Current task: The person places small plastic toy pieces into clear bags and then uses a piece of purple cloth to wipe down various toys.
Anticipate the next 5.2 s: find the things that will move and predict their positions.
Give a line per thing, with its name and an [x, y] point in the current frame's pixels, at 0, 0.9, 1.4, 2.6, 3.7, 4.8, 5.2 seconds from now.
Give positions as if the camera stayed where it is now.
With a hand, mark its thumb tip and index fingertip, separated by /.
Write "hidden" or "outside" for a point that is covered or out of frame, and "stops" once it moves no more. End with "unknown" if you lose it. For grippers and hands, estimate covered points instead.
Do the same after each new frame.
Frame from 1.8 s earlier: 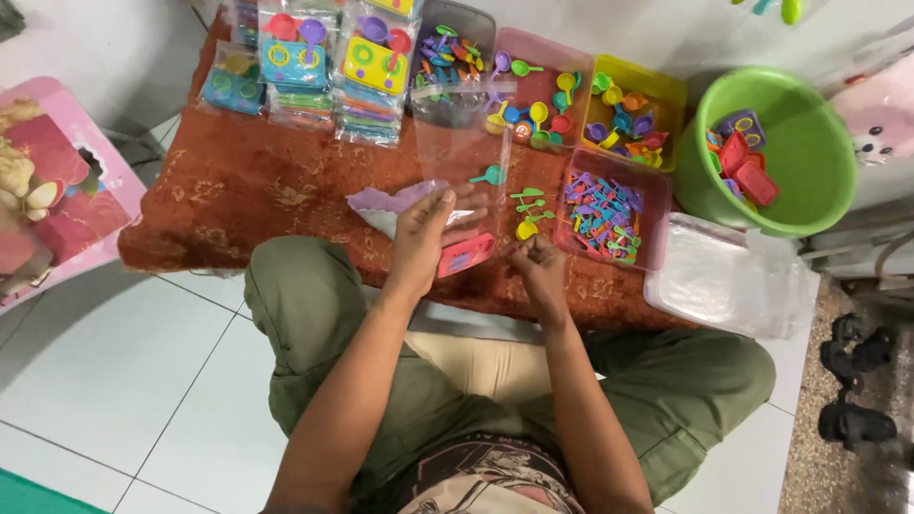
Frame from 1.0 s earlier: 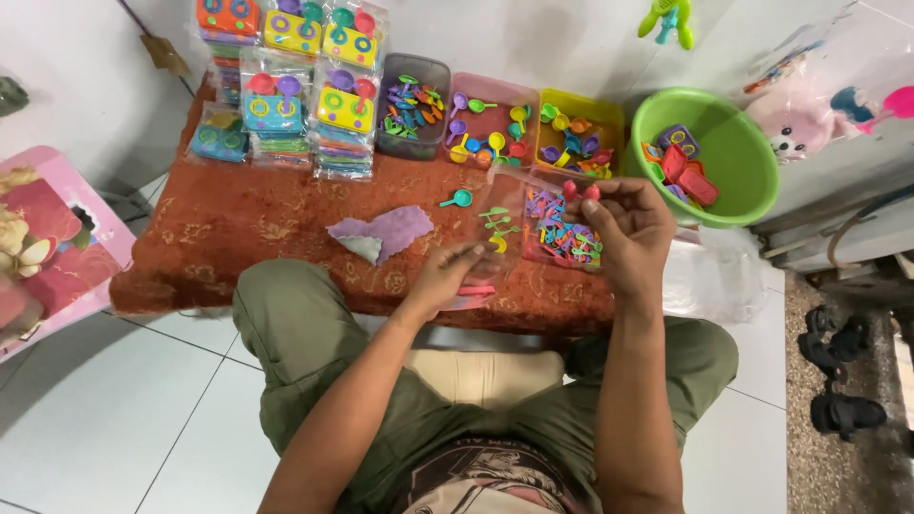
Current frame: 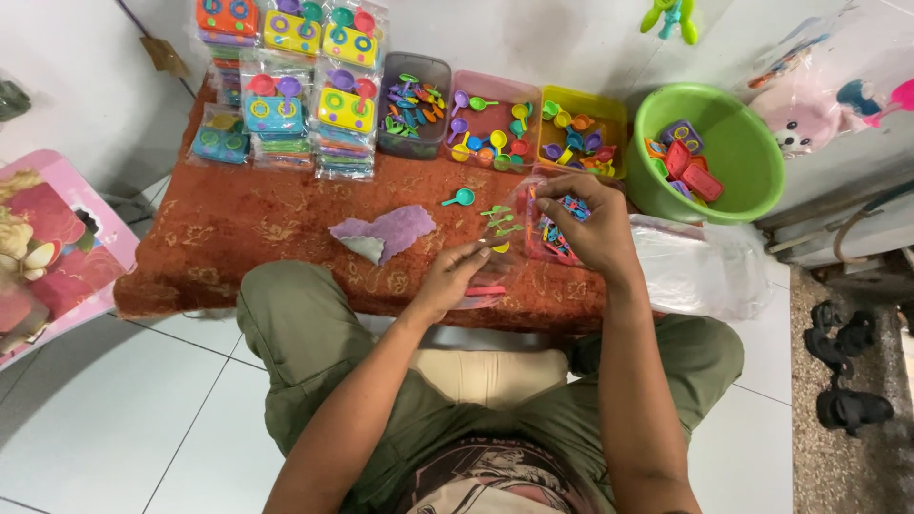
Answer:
clear plastic bag with pink toy stove: [506, 243] [537, 258] [521, 261] [511, 228] [511, 186] [528, 166] [528, 170]
small red toy piece: [541, 200] [547, 247] [515, 285] [515, 274] [528, 246] hidden hidden
left hand: [492, 248]/[505, 238] [516, 314]/[529, 281] [511, 317]/[522, 305] [503, 283]/[507, 275] [509, 254]/[515, 241] [522, 224]/[526, 212] [530, 245]/[524, 215]
right hand: [538, 203]/[539, 192] [547, 241]/[550, 228] [532, 277]/[532, 253] [525, 285]/[533, 271] [531, 251]/[537, 254] [541, 212]/[546, 201] [541, 214]/[544, 201]

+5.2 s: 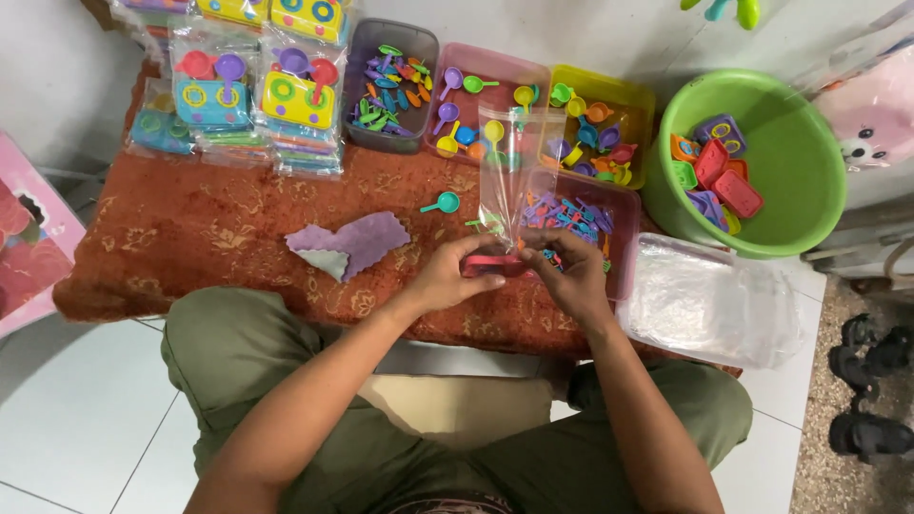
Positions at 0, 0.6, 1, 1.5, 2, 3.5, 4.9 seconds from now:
clear plastic bag with pink toy stove: [511, 196] [505, 202] [496, 201] [499, 197] [499, 219] [421, 168] [454, 314]
green toy utensil set: [486, 224] [486, 224] [486, 224] [486, 224] [486, 224] [483, 222] [501, 298]
left hand: [506, 288]/[504, 247] [499, 282]/[498, 240] [498, 272]/[498, 232] [498, 261]/[493, 262] [503, 253]/[503, 249] [403, 185]/[418, 167] [469, 332]/[478, 309]
right hand: [522, 253]/[526, 239] [519, 256]/[529, 266] [526, 249]/[530, 253] [530, 252]/[530, 252] [520, 259]/[524, 249] [459, 256]/[465, 237] [497, 319]/[496, 311]

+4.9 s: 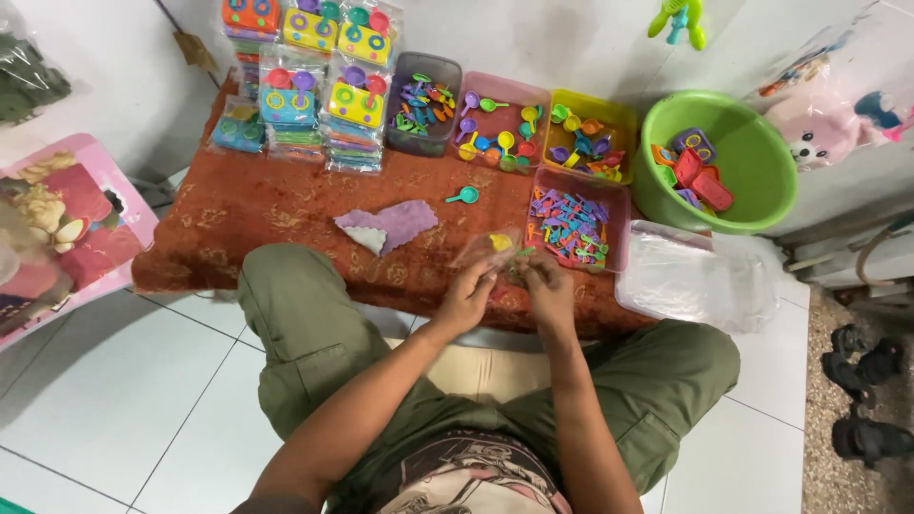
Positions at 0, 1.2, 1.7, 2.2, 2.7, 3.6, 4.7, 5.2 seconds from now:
clear plastic bag with pink toy stove: [486, 257] [489, 265] [494, 246] [498, 198] [501, 196] [515, 205] [509, 215] [510, 217]
green toy utensil set: [518, 266] [509, 274] [509, 280] [505, 239] [540, 167] [526, 171] [520, 177] [521, 177]
left hand: [498, 271]/[504, 253] [493, 258]/[493, 248] [489, 242]/[497, 219] [505, 196]/[516, 182] [500, 202]/[503, 184] [510, 204]/[516, 184] [502, 214]/[506, 193] [504, 212]/[509, 192]
right hand: [519, 265]/[518, 261] [514, 274]/[524, 268] [516, 276]/[527, 274] [511, 242]/[516, 233] [559, 171]/[562, 165] [539, 175]/[543, 166] [533, 174]/[532, 151] [533, 176]/[538, 153]

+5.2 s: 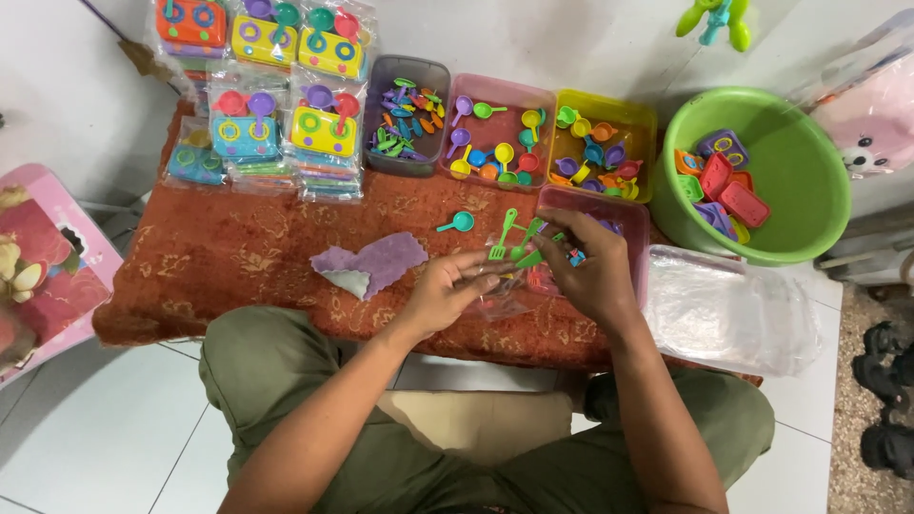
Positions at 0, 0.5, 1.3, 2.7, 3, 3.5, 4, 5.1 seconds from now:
clear plastic bag with pink toy stove: [506, 286] [503, 294] [505, 291] [520, 461] [517, 442] [521, 465] [510, 450] [527, 385]
green toy utensil set: [517, 241] [517, 253] [505, 260] [535, 409] [537, 399] [531, 426] [517, 421] [552, 357]
left hand: [498, 277]/[504, 249] [503, 283]/[506, 254] [502, 287]/[504, 248] [525, 454]/[529, 392] [509, 440]/[516, 386] [514, 449]/[515, 391] [515, 444]/[518, 391] outside
right hand: [533, 239]/[538, 213] [530, 243]/[526, 222] [520, 253]/[518, 231] [556, 392]/[556, 379] [559, 388]/[563, 373] [550, 407]/[551, 390] [538, 419]/[538, 397] [571, 377]/[580, 364]

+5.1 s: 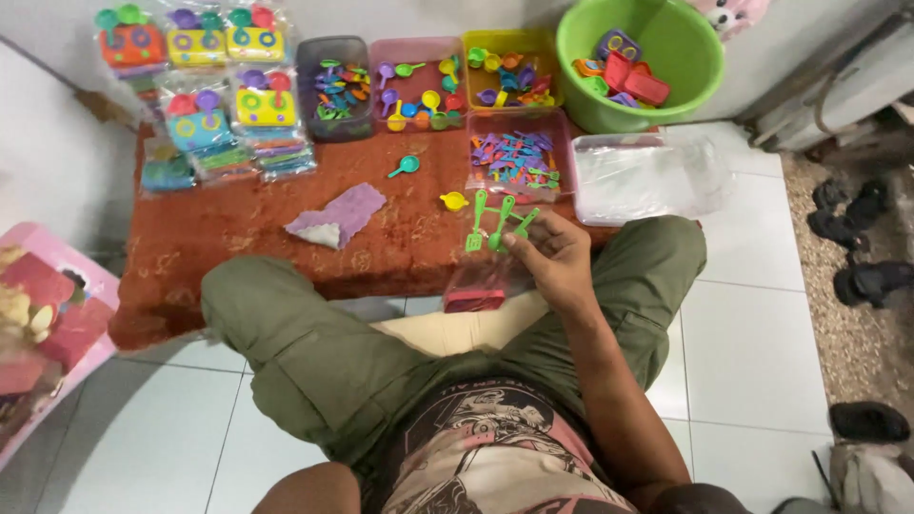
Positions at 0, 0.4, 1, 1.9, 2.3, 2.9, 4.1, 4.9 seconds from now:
clear plastic bag with pink toy stove: [486, 254] [497, 237] [485, 242] [492, 260] [493, 252] [495, 248] [498, 245] [494, 237]
green toy utensil set: [498, 224] [500, 216] [491, 230] [470, 285] [473, 278] [476, 274] [475, 292] [475, 292]
left hand: [466, 269]/[424, 185] [477, 295]/[429, 210] [468, 329]/[404, 252] [481, 307]/[484, 293] [478, 303]/[481, 279] [475, 305]/[480, 285] [458, 297]/[476, 270] [481, 304]/[480, 268]
right hand: [518, 236]/[522, 223] [508, 227]/[512, 214] [499, 242]/[503, 225] [495, 235]/[491, 218] [484, 264]/[482, 256] [483, 265]/[482, 254] [481, 264]/[478, 258] [479, 251]/[481, 246]

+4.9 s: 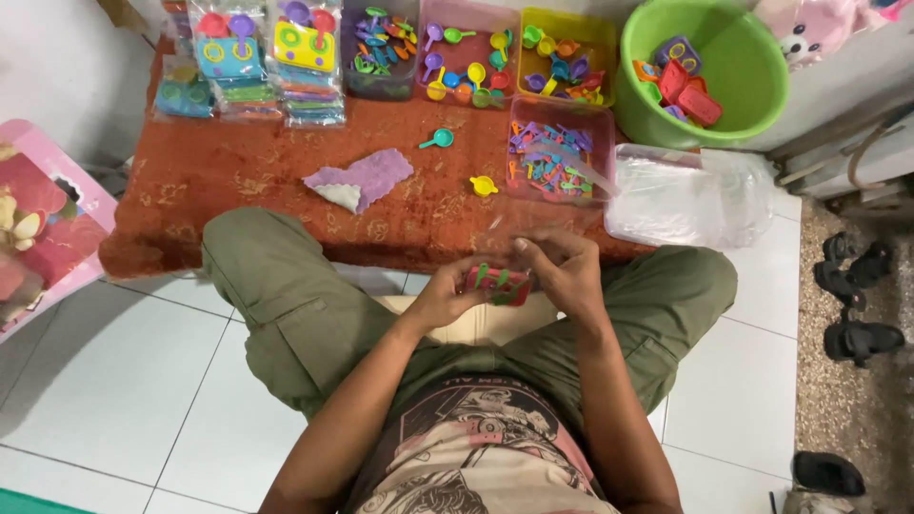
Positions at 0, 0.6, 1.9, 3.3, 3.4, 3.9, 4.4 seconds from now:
clear plastic bag with pink toy stove: [528, 228] [453, 216] [484, 216] [491, 292] [491, 291] [484, 287] [479, 292]
yellow toy pot: [484, 186] [484, 186] [507, 208] [522, 241] [525, 239] [511, 257] [504, 270]
left hand: [499, 295]/[505, 258] [475, 251]/[474, 233] [495, 281]/[495, 236] [489, 260]/[509, 266] [482, 234]/[505, 282] [473, 258]/[483, 259] [479, 253]/[487, 256]
right hand: [513, 240]/[515, 235] [448, 242]/[454, 209] [511, 219]/[513, 212] [509, 259]/[513, 253] [511, 258]/[515, 251] [513, 274]/[511, 268] [504, 282]/[510, 284]

